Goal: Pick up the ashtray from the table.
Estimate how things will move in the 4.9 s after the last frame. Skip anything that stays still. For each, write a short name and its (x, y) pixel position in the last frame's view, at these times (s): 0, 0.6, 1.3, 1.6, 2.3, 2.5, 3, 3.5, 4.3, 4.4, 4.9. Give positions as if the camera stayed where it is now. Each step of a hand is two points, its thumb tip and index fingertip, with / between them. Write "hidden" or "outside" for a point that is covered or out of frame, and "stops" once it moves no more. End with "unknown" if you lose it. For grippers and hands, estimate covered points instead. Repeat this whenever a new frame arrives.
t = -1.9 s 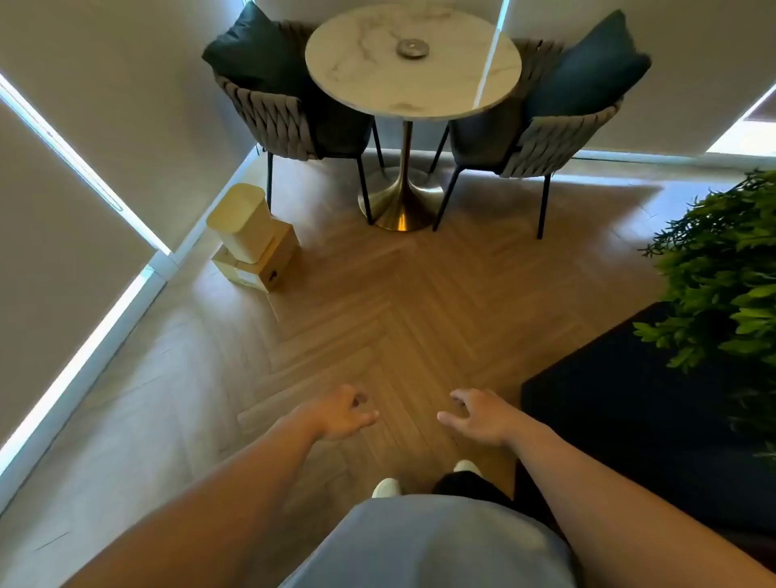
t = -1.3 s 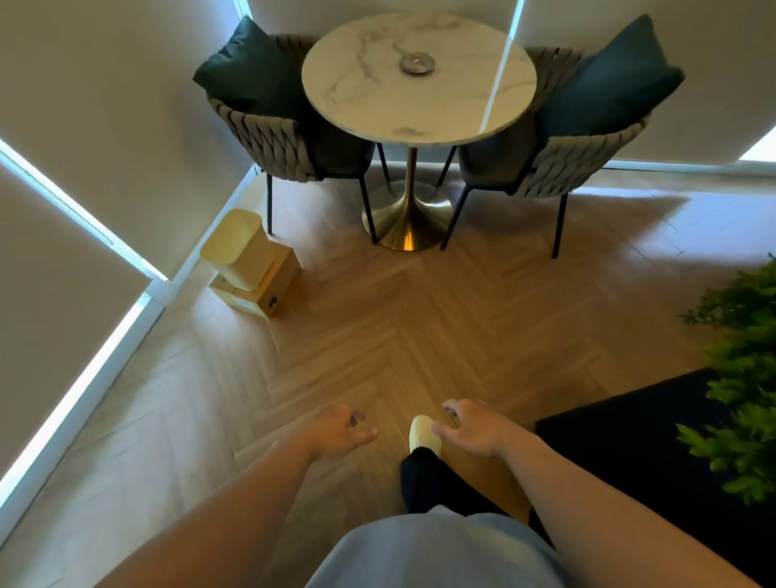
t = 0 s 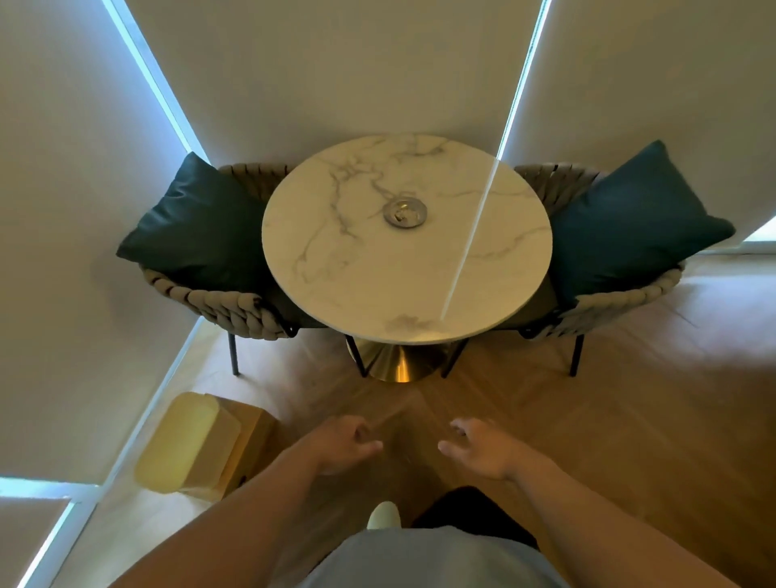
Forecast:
round metal ashtray: (405, 212) (405, 212) (405, 212) (405, 212) (406, 211) (406, 211) (406, 211) (405, 213) (392, 233) (388, 239) (385, 269)
left hand: (381, 444)/(372, 430) (398, 302)/(386, 305) (396, 233)/(381, 227) (397, 227)/(379, 207) (403, 226)/(389, 202) (403, 226)/(391, 203) (404, 228)/(390, 203) (402, 229)/(388, 205) (391, 248)/(377, 226) (386, 256)/(374, 232) (380, 290)/(369, 258)
right hand: (439, 441)/(451, 418) (439, 303)/(448, 298) (428, 234)/(435, 226) (415, 226)/(427, 205) (412, 228)/(420, 199) (412, 228)/(419, 199) (411, 228)/(419, 202) (409, 231)/(417, 206) (394, 254)/(407, 222) (390, 260)/(403, 229) (388, 294)/(402, 255)

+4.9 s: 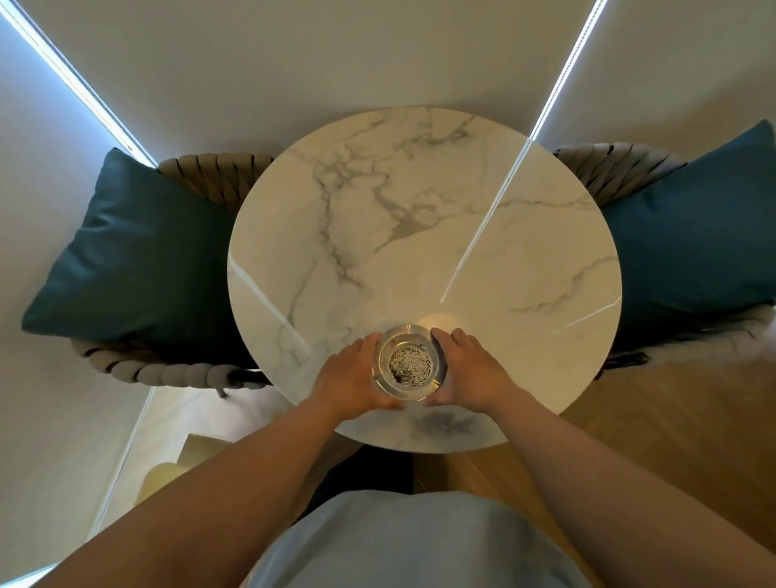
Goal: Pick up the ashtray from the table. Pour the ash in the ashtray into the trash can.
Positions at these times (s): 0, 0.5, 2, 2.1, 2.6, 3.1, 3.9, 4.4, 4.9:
round metal ashtray: (410, 363) (435, 504) outside outside outside (147, 553) (148, 511) (134, 536) (141, 537)
left hand: (409, 408)/(386, 342) (445, 573)/(405, 473) outside outside outside (164, 580)/(114, 560) (176, 553)/(108, 572) stops
right hand: (419, 407)/(431, 333) (455, 557)/(449, 452) outside outside (103, 562)/(103, 554) (156, 518)/(160, 515) (161, 487)/(156, 489) (159, 517)/(155, 516) (161, 522)/(161, 514)

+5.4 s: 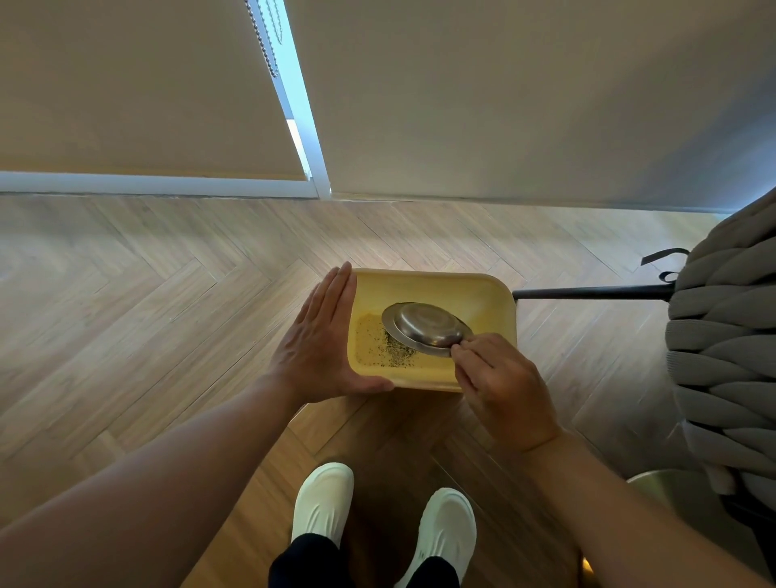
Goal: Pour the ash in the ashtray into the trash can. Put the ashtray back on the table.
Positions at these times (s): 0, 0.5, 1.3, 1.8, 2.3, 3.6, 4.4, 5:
round metal ashtray: (427, 329) (454, 311) (433, 327) (424, 333) (419, 334) (478, 409) hidden hidden
left hand: (395, 385)/(352, 274) (403, 375)/(360, 271) (418, 382)/(390, 284) (415, 384)/(387, 293) (408, 384)/(386, 295) outside/(398, 315) unknown
right hand: (459, 363)/(460, 346) (485, 334)/(483, 325) (473, 347)/(475, 341) (457, 355)/(461, 309) (437, 386)/(447, 302) (532, 574)/(541, 372) unknown

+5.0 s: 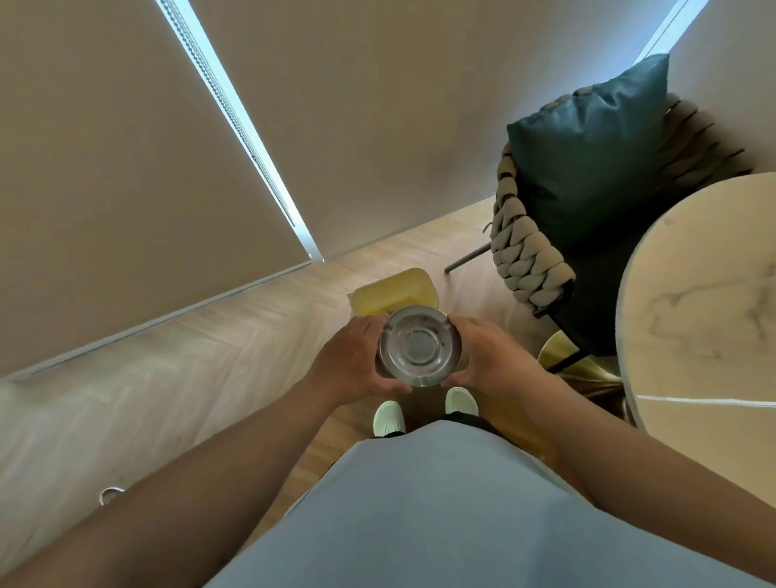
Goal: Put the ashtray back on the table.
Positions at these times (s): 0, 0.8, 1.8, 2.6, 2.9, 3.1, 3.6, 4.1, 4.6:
round metal ashtray: (420, 346) (600, 493) outside outside outside outside outside outside outside
left hand: (415, 389)/(394, 320) (565, 524)/(594, 442) outside outside outside outside outside outside outside
right hand: (435, 385)/(435, 329) (583, 539)/(630, 487) outside outside outside outside outside outside outside

